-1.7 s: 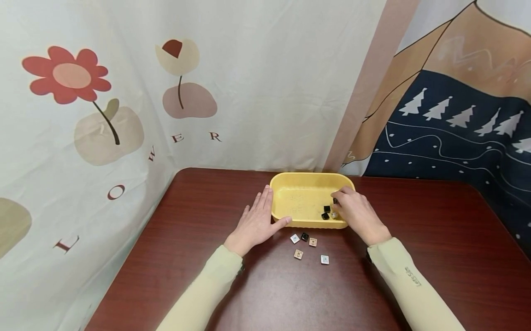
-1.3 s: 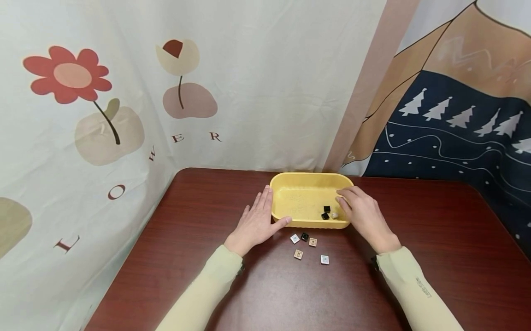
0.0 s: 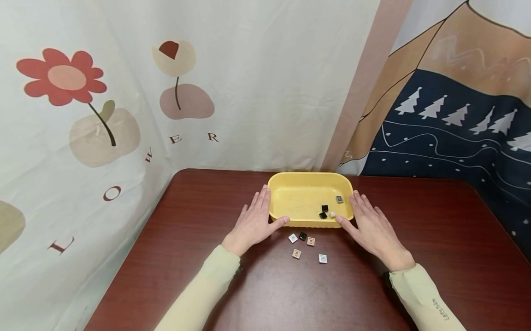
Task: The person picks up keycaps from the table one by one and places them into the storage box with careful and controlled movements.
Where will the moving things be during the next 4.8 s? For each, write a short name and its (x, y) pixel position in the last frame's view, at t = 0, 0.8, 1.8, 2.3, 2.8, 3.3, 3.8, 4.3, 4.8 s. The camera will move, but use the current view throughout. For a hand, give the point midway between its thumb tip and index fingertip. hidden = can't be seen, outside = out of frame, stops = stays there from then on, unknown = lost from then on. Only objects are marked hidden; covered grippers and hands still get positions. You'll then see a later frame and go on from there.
red keycap: hidden (262, 236) (262, 236) (262, 237) (262, 237) hidden hidden hidden (279, 209)
left hand: (271, 203) (259, 198) (259, 233) (260, 238) (256, 239) (256, 236) (261, 226) (268, 215) (275, 211)

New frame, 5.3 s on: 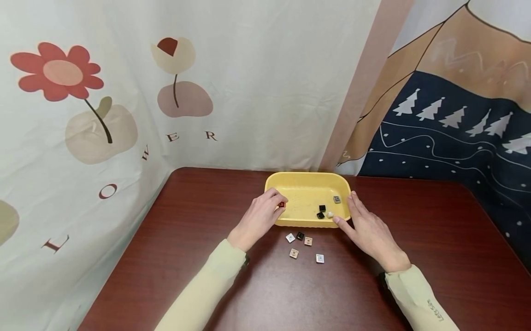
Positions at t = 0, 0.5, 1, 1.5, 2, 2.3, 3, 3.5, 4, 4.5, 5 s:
red keycap: (281, 204) (284, 203) (287, 203) (288, 200) (289, 197) stops
left hand: (279, 207) (281, 205) (283, 204) (287, 199) (288, 199) (286, 204) (293, 235) (299, 258) (301, 265) (294, 260) (287, 261)

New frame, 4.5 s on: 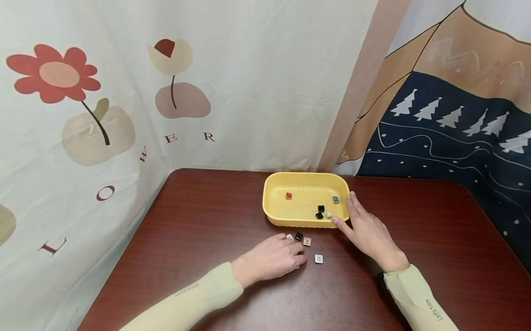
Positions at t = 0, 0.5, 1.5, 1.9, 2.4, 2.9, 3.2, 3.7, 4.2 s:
left hand: (293, 261) (286, 262) (276, 250) (281, 241) (286, 224) (288, 208) (288, 203) (290, 203) (291, 208)

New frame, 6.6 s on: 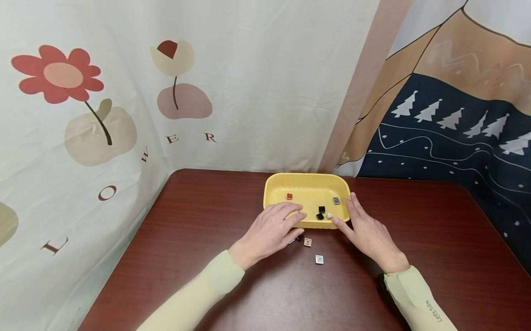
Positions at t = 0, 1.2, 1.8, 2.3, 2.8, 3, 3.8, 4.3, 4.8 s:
left hand: (297, 224) (286, 245) (282, 247) (278, 248) (282, 245) (283, 244) (288, 232) (289, 218) (286, 209)

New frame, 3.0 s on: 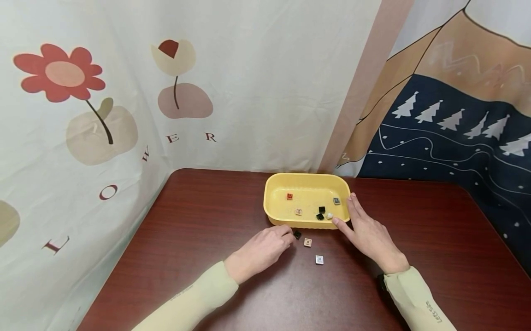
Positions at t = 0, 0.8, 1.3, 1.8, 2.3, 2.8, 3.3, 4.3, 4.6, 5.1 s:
left hand: (283, 244) (289, 232) (289, 218) (286, 209) (286, 206) (284, 207) (280, 207) (298, 210) (307, 226) (321, 252)

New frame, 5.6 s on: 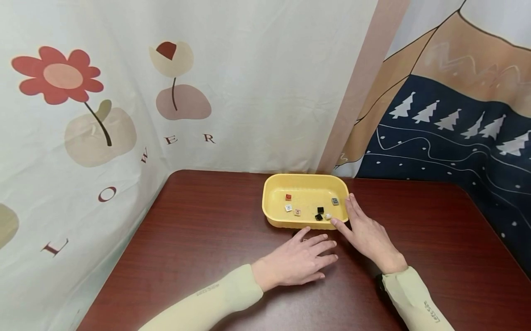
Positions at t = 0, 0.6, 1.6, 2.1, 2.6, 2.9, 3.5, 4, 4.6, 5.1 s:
left hand: (324, 269) (324, 270) (310, 267) (308, 267) (303, 259) (297, 248) (287, 219) (282, 209) (282, 203) (279, 198)

